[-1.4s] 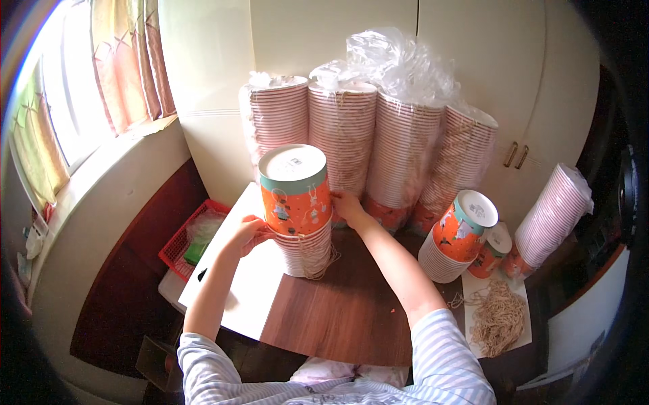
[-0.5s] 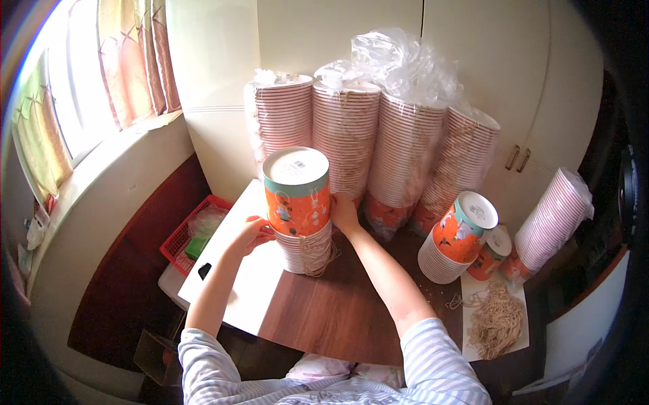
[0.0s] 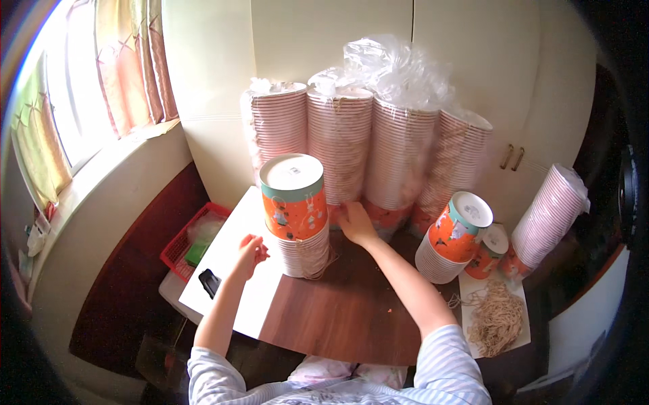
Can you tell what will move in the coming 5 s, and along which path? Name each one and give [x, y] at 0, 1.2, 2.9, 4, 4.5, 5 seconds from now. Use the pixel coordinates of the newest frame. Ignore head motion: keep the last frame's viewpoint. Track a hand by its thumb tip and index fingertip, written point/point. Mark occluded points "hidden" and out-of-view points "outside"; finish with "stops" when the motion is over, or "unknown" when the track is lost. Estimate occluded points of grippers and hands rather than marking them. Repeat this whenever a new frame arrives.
orange paper bucket with white inside: [488, 253] [488, 253] [433, 304] [376, 347] [380, 359] [359, 343]
short stack of orange paper buckets: [452, 238] [441, 232] [430, 234] stops
left hand: [260, 239]/[260, 243] [375, 313]/[376, 310] [371, 298]/[377, 300] [362, 303]/[347, 312] [377, 318]/[367, 325] [335, 303]/[326, 312]
right hand: [336, 214]/[341, 204] [455, 210]/[460, 212] [475, 309]/[470, 305] [442, 331]/[431, 329] [383, 315]/[376, 316] [479, 331]/[473, 331]

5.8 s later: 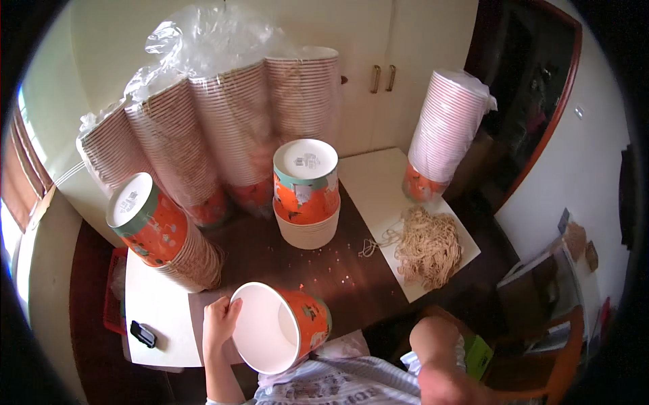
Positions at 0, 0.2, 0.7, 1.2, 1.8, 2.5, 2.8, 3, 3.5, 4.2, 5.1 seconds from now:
orange paper bucket with white inside: [279, 327] [277, 322] [283, 304] [295, 306] [301, 306] stops
piece of twine: [370, 247] [370, 247] [369, 248] [366, 247] [368, 216] [308, 273] [330, 270] [328, 268] [322, 268] stops
left hand: [239, 300]/[233, 312] [237, 301]/[231, 313] [246, 310]/[244, 320] [264, 314]/[257, 326] [270, 307]/[259, 315] [258, 273]/[260, 267] [258, 304]/[262, 297] [260, 307]/[263, 300] [277, 312]/[267, 293] [264, 304]/[267, 304] [264, 302]/[277, 311]
right hand: outside outside [375, 248]/[380, 246] [370, 243]/[371, 242] [369, 181]/[370, 181] [304, 280]/[298, 276] [274, 297]/[274, 294] [273, 298]/[274, 293] [272, 301]/[274, 296] [279, 306]/[277, 300] [278, 306]/[279, 302]

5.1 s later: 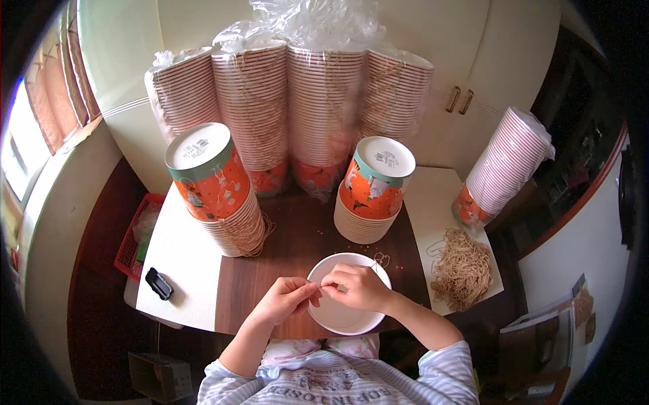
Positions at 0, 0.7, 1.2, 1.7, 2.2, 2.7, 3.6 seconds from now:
left hand: [313, 282]/[321, 294] [305, 286]/[305, 282] [300, 293]/[303, 283] stops
right hand: [326, 289]/[328, 286] [320, 284]/[318, 282] [318, 287]/[315, 286] [318, 284]/[317, 283] [316, 285]/[313, 284] [317, 284]/[318, 283] [316, 282]/[319, 281]

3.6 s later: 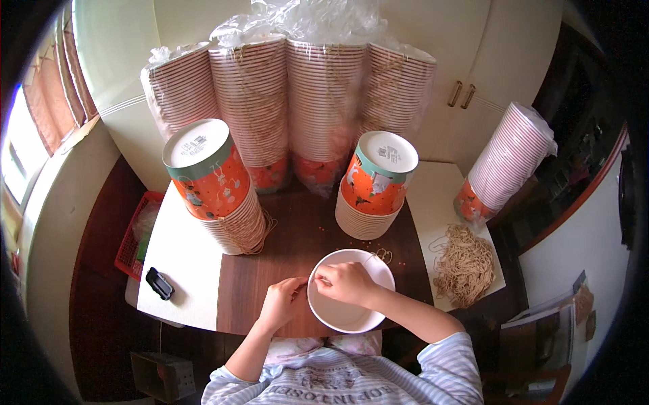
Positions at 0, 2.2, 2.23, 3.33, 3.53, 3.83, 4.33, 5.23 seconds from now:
piece of twine: [375, 257] [358, 258] [358, 258] [342, 277] [335, 279] [323, 282] [322, 278] [314, 278]
left hand: [304, 291]/[307, 280] [287, 280]/[287, 281] [285, 278]/[285, 279] [292, 266]/[300, 265] [292, 267]/[299, 262] [303, 268]/[304, 267] [319, 286]/[320, 278] [309, 277]/[314, 282]
right hand: [319, 280]/[321, 278] [317, 285]/[320, 282] [317, 285]/[320, 282] [430, 235]/[435, 233] [387, 251]/[386, 242] [344, 286]/[337, 274] [325, 276]/[333, 272] [321, 282]/[320, 274]

